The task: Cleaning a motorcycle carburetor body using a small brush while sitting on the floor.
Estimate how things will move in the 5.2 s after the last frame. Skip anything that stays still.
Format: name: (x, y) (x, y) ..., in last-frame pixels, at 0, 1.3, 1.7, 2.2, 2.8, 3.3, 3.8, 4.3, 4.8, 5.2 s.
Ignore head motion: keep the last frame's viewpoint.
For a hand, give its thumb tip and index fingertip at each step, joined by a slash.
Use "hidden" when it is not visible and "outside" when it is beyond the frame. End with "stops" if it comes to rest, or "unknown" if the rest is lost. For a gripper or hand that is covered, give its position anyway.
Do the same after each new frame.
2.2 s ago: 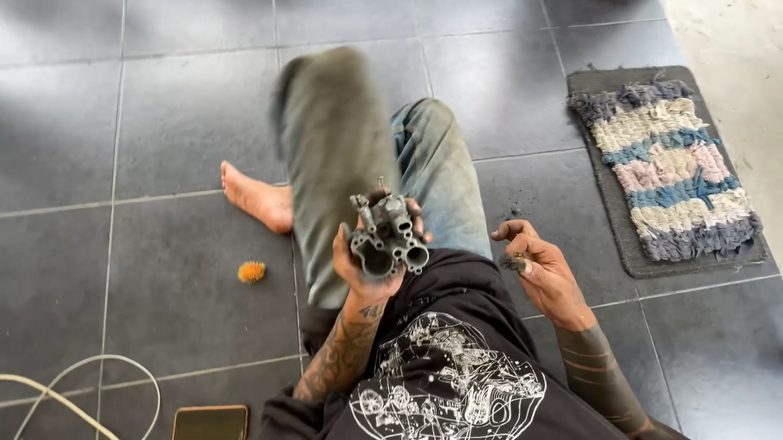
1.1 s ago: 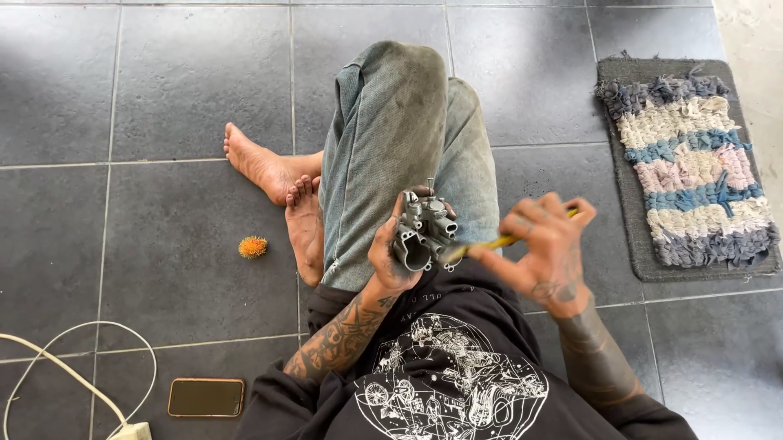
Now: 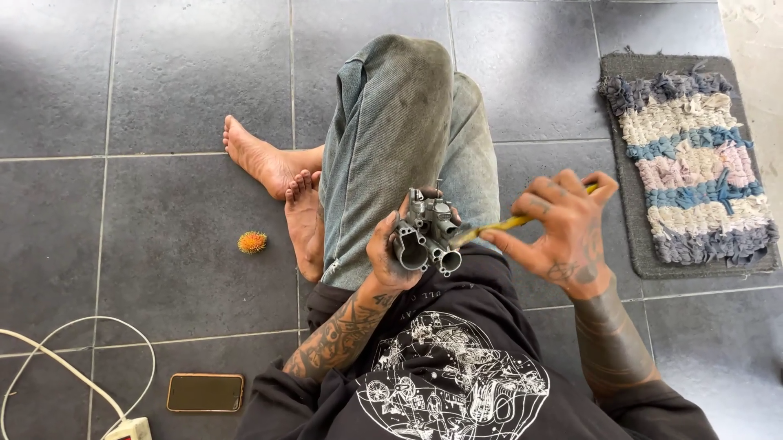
small yellow-handled brush: (520, 220) (513, 217) (507, 225) (521, 213) (508, 231) (508, 228) (516, 205) (505, 206) (503, 205) (523, 198)
left hand: (393, 213)/(436, 190) (395, 220)/(432, 193) (391, 226)/(427, 192) (393, 232)/(424, 196) (389, 234)/(421, 198) (389, 235)/(421, 198) (391, 234)/(423, 197) (394, 239)/(425, 203) (397, 237)/(428, 200) (400, 245)/(433, 201)
right hand: (480, 229)/(519, 224) (471, 226)/(509, 222) (469, 236)/(506, 230) (481, 220)/(516, 217) (469, 242)/(504, 235) (468, 240)/(503, 232) (477, 217)/(512, 210) (468, 214)/(502, 210) (464, 216)/(497, 211) (491, 209)/(521, 205)

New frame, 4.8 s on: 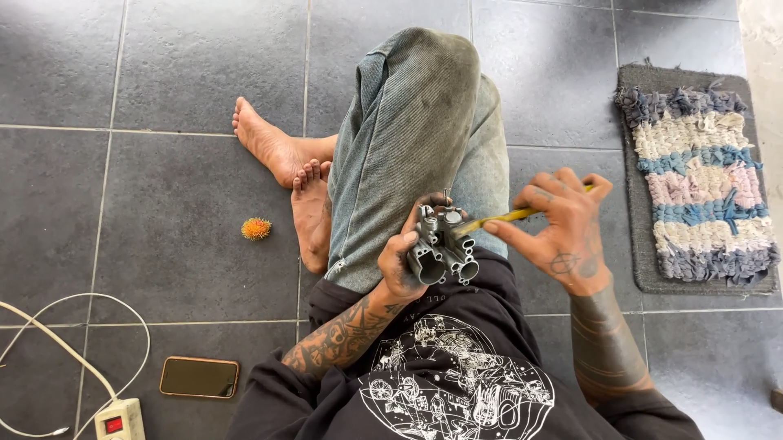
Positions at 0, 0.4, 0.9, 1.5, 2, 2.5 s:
gray metal carburetor body: (443, 246) (443, 248) (445, 255) (447, 260) (448, 260) (449, 276)
small yellow-handled brush: (522, 213) (542, 206) (544, 201) (527, 212) (522, 222) (532, 219)
left hand: (411, 237)/(444, 202) (414, 246)/(450, 203) (416, 257)/(454, 202) (416, 259)/(459, 203) (421, 258)/(462, 203) (414, 278)/(468, 207)
right hand: (482, 221)/(515, 217) (509, 215)/(539, 213) (510, 211)/(543, 206) (492, 224)/(523, 217) (485, 237)/(519, 225) (501, 231)/(529, 225)

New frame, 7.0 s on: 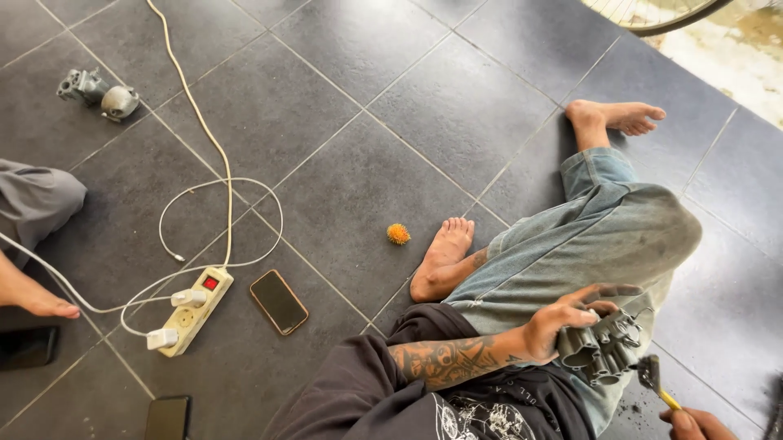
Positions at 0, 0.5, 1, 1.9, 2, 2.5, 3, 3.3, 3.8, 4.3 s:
gray metal carburetor body: (601, 346) outside (638, 336) (641, 376) (637, 373) (640, 348) (623, 337) (630, 337) stops
small yellow-handled brush: hidden outside outside outside outside outside outside outside (763, 379) outside
left hand: (592, 317)/(635, 292) (770, 292)/outside (610, 298)/(674, 293) (614, 334)/(690, 343) (611, 329)/(685, 338) (628, 297)/(691, 325) (622, 286)/(668, 320) (629, 280)/(676, 324) (625, 284)/(671, 314) (629, 289)/(688, 313)

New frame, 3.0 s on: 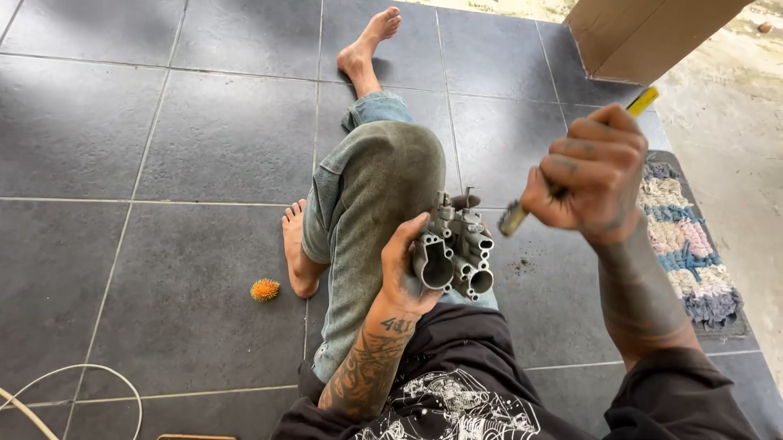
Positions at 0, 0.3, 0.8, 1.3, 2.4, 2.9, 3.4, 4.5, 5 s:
small yellow-handled brush: (579, 161) (576, 150) (529, 221) (551, 201) (578, 186) (553, 233) (561, 213) (568, 144) (527, 197)
left hand: (425, 212)/(470, 213) (426, 205)/(475, 212) (426, 209)/(469, 206) (427, 214)/(475, 199) (418, 217)/(474, 196) (418, 217)/(469, 193) stops
right hand: (523, 179)/(568, 206) (511, 175)/(556, 194) (475, 234)/(524, 246) (488, 251)/(535, 235) (518, 229)/(551, 232) (497, 249)/(545, 258) (500, 226)/(546, 243) (497, 209)/(533, 197) (484, 221)/(526, 220)

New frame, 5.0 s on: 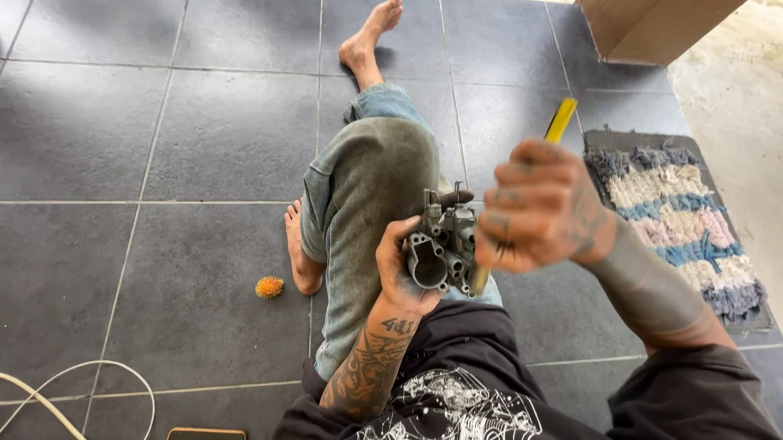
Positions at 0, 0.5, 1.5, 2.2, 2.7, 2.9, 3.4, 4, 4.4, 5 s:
small yellow-handled brush: (522, 197) (537, 183) (515, 220) (557, 158) (528, 226) (572, 149) (523, 210) (544, 208) (545, 208) (540, 227)
right hand: (477, 223)/(523, 221) (480, 219)/(522, 207) (460, 250)/(506, 248) (484, 231)/(527, 215) (472, 266)/(514, 256) (497, 199)/(540, 202) (475, 249)/(521, 235) (482, 263)/(526, 253) (489, 251)/(532, 249) (492, 255)/(531, 249)

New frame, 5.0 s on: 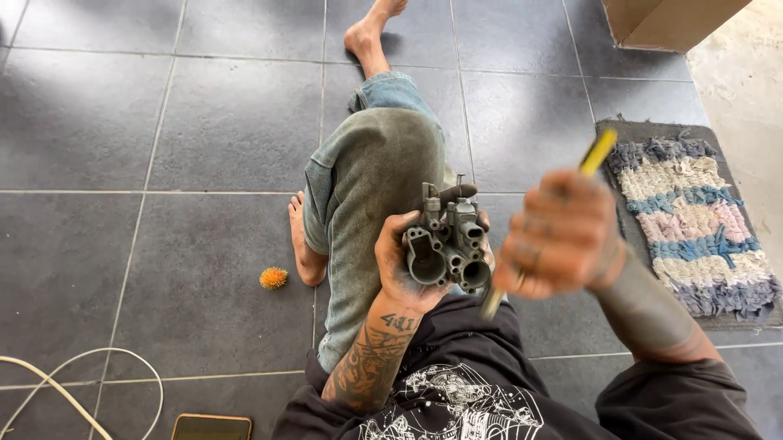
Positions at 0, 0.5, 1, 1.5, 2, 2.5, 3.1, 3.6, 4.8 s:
gray metal carburetor body: (447, 242) (407, 249) (401, 255) (409, 253) (415, 248) stops
small yellow-handled brush: (548, 225) (534, 274) (496, 308) (493, 303) (502, 296) (503, 295) stops
left hand: (410, 211)/(474, 190) (378, 219)/(447, 200) (364, 219)/(432, 193) (364, 225)/(433, 196) (372, 224)/(439, 192) (372, 222)/(439, 190) (373, 220)/(441, 190) (373, 220)/(442, 189) (374, 213)/(443, 185)
right hand: (497, 254)/(538, 248) (543, 280)/(516, 276) (505, 324)/(492, 296) (500, 321)/(488, 289) (509, 314)/(497, 280) (512, 313)/(499, 281) (512, 313)/(498, 282) (514, 309)/(503, 278) (516, 310)/(506, 281)

